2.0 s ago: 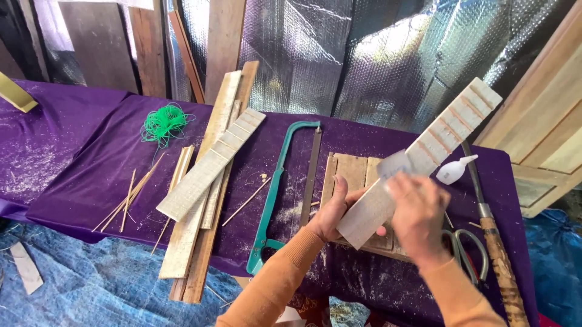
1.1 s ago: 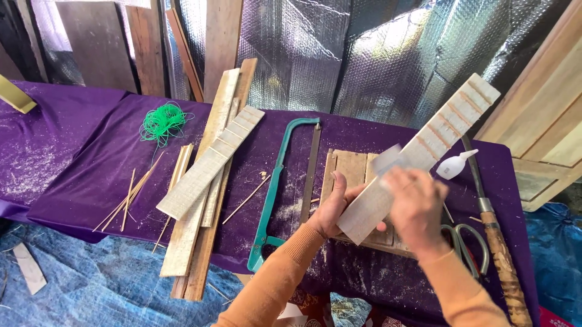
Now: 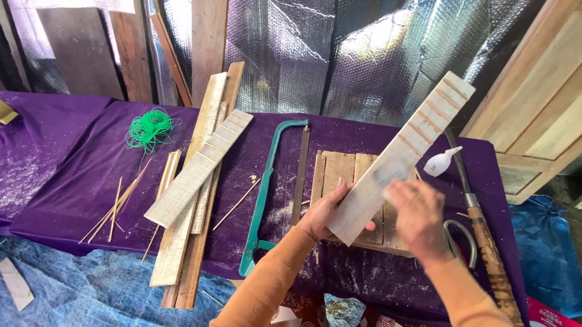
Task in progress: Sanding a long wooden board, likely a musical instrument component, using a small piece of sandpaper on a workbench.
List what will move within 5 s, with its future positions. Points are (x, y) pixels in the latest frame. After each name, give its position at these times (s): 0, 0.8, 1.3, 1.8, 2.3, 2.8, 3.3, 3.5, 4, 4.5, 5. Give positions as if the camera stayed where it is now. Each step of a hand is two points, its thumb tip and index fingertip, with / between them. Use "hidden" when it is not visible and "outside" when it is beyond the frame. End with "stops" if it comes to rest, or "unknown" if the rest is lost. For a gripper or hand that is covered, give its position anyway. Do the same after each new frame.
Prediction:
small piece of sandpaper: (392, 175) (379, 190) (379, 192) (379, 164) (402, 169) (387, 176) (390, 171) (368, 174) (374, 160) (380, 157) (388, 154)
left hand: (344, 179)/(372, 187) (341, 176)/(368, 183) (334, 178)/(359, 184) (345, 175)/(372, 181) (342, 174)/(372, 179) (339, 177)/(376, 179) (340, 172)/(376, 182) (339, 176)/(365, 185) (340, 172)/(375, 181) stops
right hand: (406, 196)/(391, 184) (389, 215)/(375, 208) (386, 216)/(375, 210) (388, 183)/(374, 178) (413, 190)/(398, 184) (403, 197)/(379, 187) (390, 196)/(382, 185) (362, 221)/(366, 188) (382, 183)/(371, 174) (385, 178)/(377, 169) (397, 173)/(384, 164)

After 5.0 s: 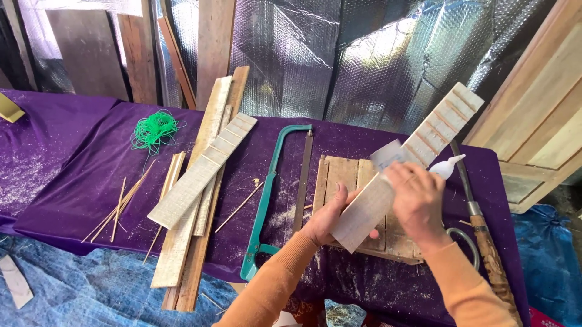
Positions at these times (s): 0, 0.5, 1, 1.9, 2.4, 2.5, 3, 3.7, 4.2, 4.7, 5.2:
pale wooden fretboard with brown frets: (407, 166) (406, 166) (408, 167) (408, 168) (408, 167) (406, 169) (406, 167) (393, 187) (394, 182) (392, 178) (387, 185)
small piece of sandpaper: (389, 160) (390, 160) (381, 164) (403, 165) (393, 163) (370, 177) (360, 192) (386, 196) (395, 182) (401, 172) (389, 185)
left hand: (341, 177)/(379, 187) (339, 178)/(377, 186) (339, 177)/(379, 189) (339, 179)/(377, 189) (338, 176)/(379, 189) (338, 178)/(376, 191) (339, 181)/(371, 202) (358, 195)/(378, 188) (362, 206)/(376, 181) (357, 203)/(371, 178) (358, 200)/(372, 180)
right hand: (399, 179)/(386, 170) (397, 178)/(385, 170) (390, 185)/(376, 175) (410, 184)/(396, 177) (398, 184)/(386, 176) (365, 214)/(367, 194) (380, 215)/(355, 204) (387, 215)/(379, 207) (401, 202)/(388, 193) (403, 188)/(393, 181) (391, 202)/(380, 195)

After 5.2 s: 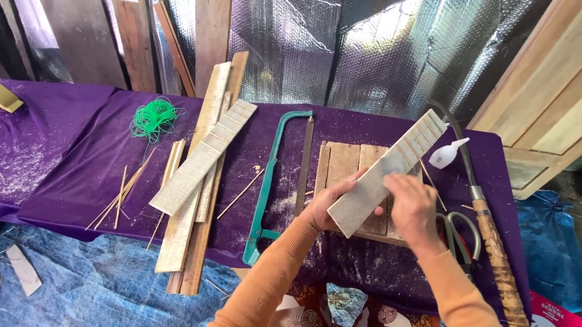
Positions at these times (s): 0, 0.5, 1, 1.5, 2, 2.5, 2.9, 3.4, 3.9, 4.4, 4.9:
small piece of sandpaper: (393, 170) (361, 202) (362, 206) (363, 201) (367, 199) (366, 194) (342, 219) (354, 197) (381, 166) (392, 147) (386, 157)
left hand: (362, 185)/(376, 165) (359, 182)/(373, 169) (358, 183)/(374, 170) (360, 184)/(375, 171) (359, 183)/(374, 168) (356, 183)/(373, 170) (355, 181)/(373, 169) (353, 176)/(371, 168) (358, 177)/(375, 185) (358, 179)/(371, 166) (354, 178)/(368, 169)
right hand: (394, 187)/(384, 181) (386, 229)/(359, 215) (381, 233)/(361, 222) (382, 227)/(363, 217) (382, 220)/(369, 210) (381, 215)/(366, 206) (356, 244)/(344, 232) (371, 224)/(355, 211) (389, 188)/(373, 179) (396, 163)/(384, 156) (388, 175)/(376, 170)

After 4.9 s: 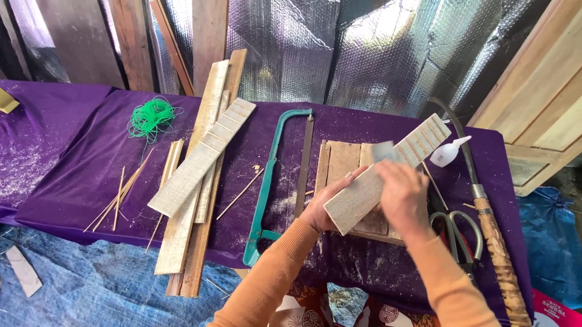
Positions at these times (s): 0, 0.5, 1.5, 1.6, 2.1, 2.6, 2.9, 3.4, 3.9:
pale wooden fretboard with brown frets: (390, 171) (391, 170) (376, 162) (374, 163) (366, 163) (363, 160) (367, 161) stops
small piece of sandpaper: (385, 156) (342, 199) (359, 205) (371, 198) (400, 188) (400, 199) stops
left hand: (352, 177)/(367, 168) (354, 176)/(367, 167) (354, 180)/(367, 167) (355, 181)/(367, 167) (352, 181)/(368, 154) (345, 176)/(362, 150) (349, 177)/(367, 153) stops
right hand: (387, 174)/(375, 169) (346, 227)/(338, 213) (371, 228)/(365, 213) (385, 221)/(379, 208) (416, 208)/(411, 196) (468, 164)/(468, 157) (458, 138)/(470, 130) (457, 140)/(460, 136) (466, 141)/(467, 140)

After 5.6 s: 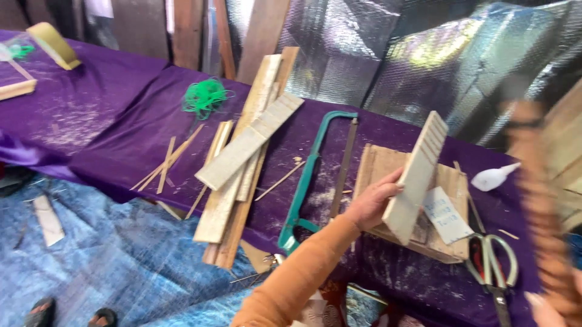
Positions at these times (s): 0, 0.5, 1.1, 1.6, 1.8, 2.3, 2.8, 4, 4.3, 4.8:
pale wooden fretboard with brown frets: (416, 176) (412, 177) (420, 179) (418, 177) (417, 175) (415, 175) (387, 174) (409, 213) (402, 214) (401, 213)
small piece of sandpaper: (446, 215) (446, 215) (446, 215) (446, 215) (446, 215) (446, 215) (446, 215) (453, 219) (399, 245) (396, 238)
sickle with long wooden handle: (540, 186) (163, 175) (156, 158) (142, 158) (114, 155) (94, 144) (122, 116) (122, 116) (122, 116) hidden
left hand: (405, 189)/(417, 164) (399, 189)/(408, 168) (405, 191)/(412, 165) (406, 192)/(412, 166) (407, 190)/(413, 166) (373, 177)/(376, 153) (374, 190)/(386, 170) (389, 241)/(395, 212) (375, 238)/(385, 218) (368, 236)/(377, 220)
right hand: (463, 274)/(456, 228) (255, 214)/(256, 208) (223, 193)/(220, 181) (280, 218)/(286, 211) (247, 212)/(257, 205) (215, 191)/(222, 182) (225, 238)/(235, 231) (465, 237)/(466, 225) (419, 264)/(416, 251) (395, 257)/(391, 238)

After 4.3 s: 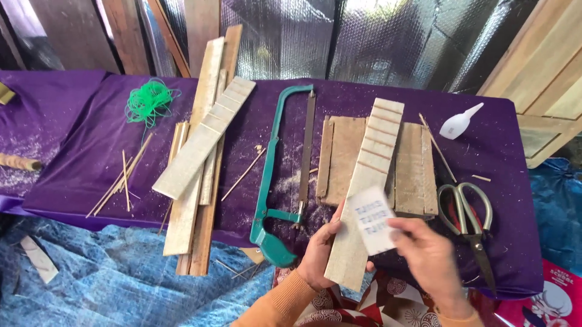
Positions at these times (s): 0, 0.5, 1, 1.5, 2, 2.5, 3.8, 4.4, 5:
pale wooden fretboard with brown frets: (367, 189) (369, 187) (366, 175) (375, 179) (382, 182) (385, 180) (380, 185) (383, 170) (379, 177)
small piece of sandpaper: (374, 220) (366, 215) (354, 222) (388, 201) (390, 200) (361, 219) (356, 215) (374, 188) (355, 204)
left hand: (343, 221)/(353, 195) (339, 218)/(348, 198) (331, 216)/(346, 191) (336, 215)/(355, 192) (345, 220)/(360, 193) (341, 216)/(358, 194) (334, 215)/(363, 208) (332, 211)/(354, 189) (329, 208)/(360, 197)
right hand: (397, 234)/(393, 222) (370, 234)/(362, 215) (360, 234)/(355, 225) (396, 219)/(379, 208) (394, 217)/(379, 208) (378, 235)/(359, 222) (367, 231)/(356, 219) (379, 214)/(366, 203) (374, 219)/(354, 207)

